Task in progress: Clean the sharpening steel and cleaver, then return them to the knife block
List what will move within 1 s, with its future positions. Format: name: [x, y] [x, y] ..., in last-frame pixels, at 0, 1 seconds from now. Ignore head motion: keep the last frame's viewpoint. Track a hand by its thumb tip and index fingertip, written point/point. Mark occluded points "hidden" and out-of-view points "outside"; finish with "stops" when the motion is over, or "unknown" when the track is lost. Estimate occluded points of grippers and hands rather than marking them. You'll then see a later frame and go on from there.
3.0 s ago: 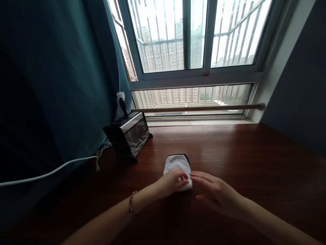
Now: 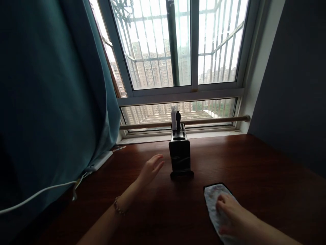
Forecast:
white and black cleaning cloth: [218, 206] [222, 196]
black-handled sharpening steel: [178, 122] [177, 113]
left hand: [164, 162]/[165, 156] [179, 101]/[175, 103]
right hand: [219, 222]/[213, 206] [219, 172]/[215, 179]

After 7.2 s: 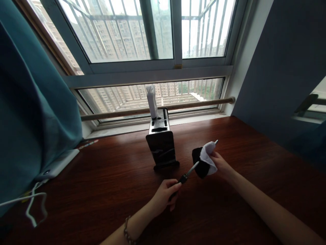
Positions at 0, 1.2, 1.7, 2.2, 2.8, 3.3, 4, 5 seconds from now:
white and black cleaning cloth: [218, 199] hidden [219, 148] [209, 159] [194, 176] [194, 175] [215, 147] [216, 147]
left hand: [182, 184]/[179, 191] [182, 181]/[180, 189] [178, 180]/[177, 190] [183, 184]/[179, 190] [180, 192]/[180, 191] [182, 190]/[181, 191] [183, 185]/[181, 189] [176, 174]/[176, 187]

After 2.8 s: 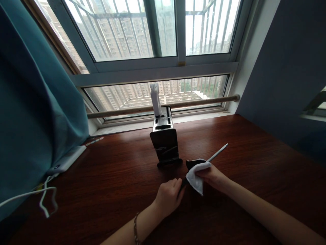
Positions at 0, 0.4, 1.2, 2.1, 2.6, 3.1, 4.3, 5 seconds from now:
white and black cleaning cloth: [197, 174] [197, 172] [218, 146] [219, 146] [223, 144] [221, 144] [229, 142] [223, 145]
black-handled sharpening steel: [200, 169] [199, 168] [195, 168] [191, 166] [193, 167] [192, 167] [194, 162] [193, 165]
left hand: [183, 189]/[183, 188] [185, 186]/[185, 188] [187, 182]/[185, 186] [179, 171]/[179, 184] [181, 173]/[180, 184] [181, 174]/[179, 184] [180, 173]/[179, 182] [183, 176]/[180, 184]
right hand: [197, 175]/[194, 168] [197, 172]/[195, 165] [219, 142]/[220, 141] [221, 142]/[221, 140] [225, 142]/[225, 138] [222, 142]/[222, 138] [230, 138]/[228, 136] unknown

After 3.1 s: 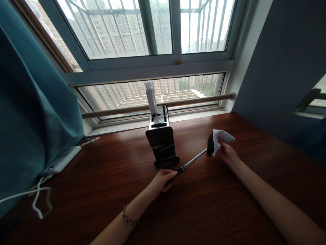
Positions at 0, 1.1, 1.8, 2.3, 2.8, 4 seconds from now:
white and black cleaning cloth: [216, 141] [225, 139] [219, 142] [215, 145] [216, 155] [210, 147]
black-handled sharpening steel: [188, 164] [190, 159] [189, 163] [189, 162] [185, 156] [186, 157]
right hand: [218, 140]/[218, 136] [225, 135]/[224, 134] unknown

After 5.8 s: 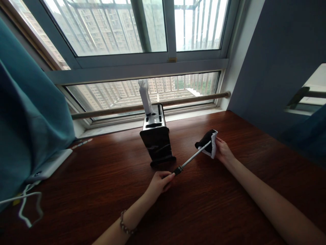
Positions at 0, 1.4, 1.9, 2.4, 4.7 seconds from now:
white and black cleaning cloth: [208, 144] [204, 146] [193, 160] hidden [214, 137]
black-handled sharpening steel: [187, 162] [186, 162] [188, 163] [193, 164] [180, 156]
left hand: [175, 174]/[174, 183] [175, 174]/[174, 182] [176, 182]/[176, 182] [176, 183]/[176, 184] [171, 173]/[170, 175]
right hand: [214, 139]/[212, 137] [211, 140]/[208, 139] [198, 154]/[197, 151] unknown

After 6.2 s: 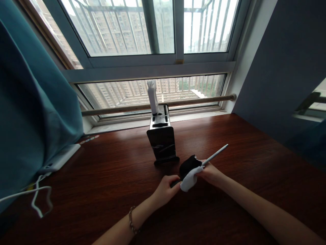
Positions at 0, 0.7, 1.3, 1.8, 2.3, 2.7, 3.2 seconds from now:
white and black cleaning cloth: [191, 173] [208, 145] [217, 140] [202, 162] [206, 155] stops
black-handled sharpening steel: [202, 165] [191, 165] [192, 163] [173, 149] [136, 54] [140, 59] [145, 65]
left hand: [184, 183]/[182, 189] [179, 181]/[178, 179] [173, 174]/[181, 173] [154, 139]/[156, 142] outside/[115, 13] [132, 4]/[132, 26] [141, 16]/[140, 34]
right hand: [194, 174]/[194, 170] [213, 141]/[213, 142] [223, 136]/[222, 137] [204, 150]/[201, 153] [208, 147]/[206, 147] stops

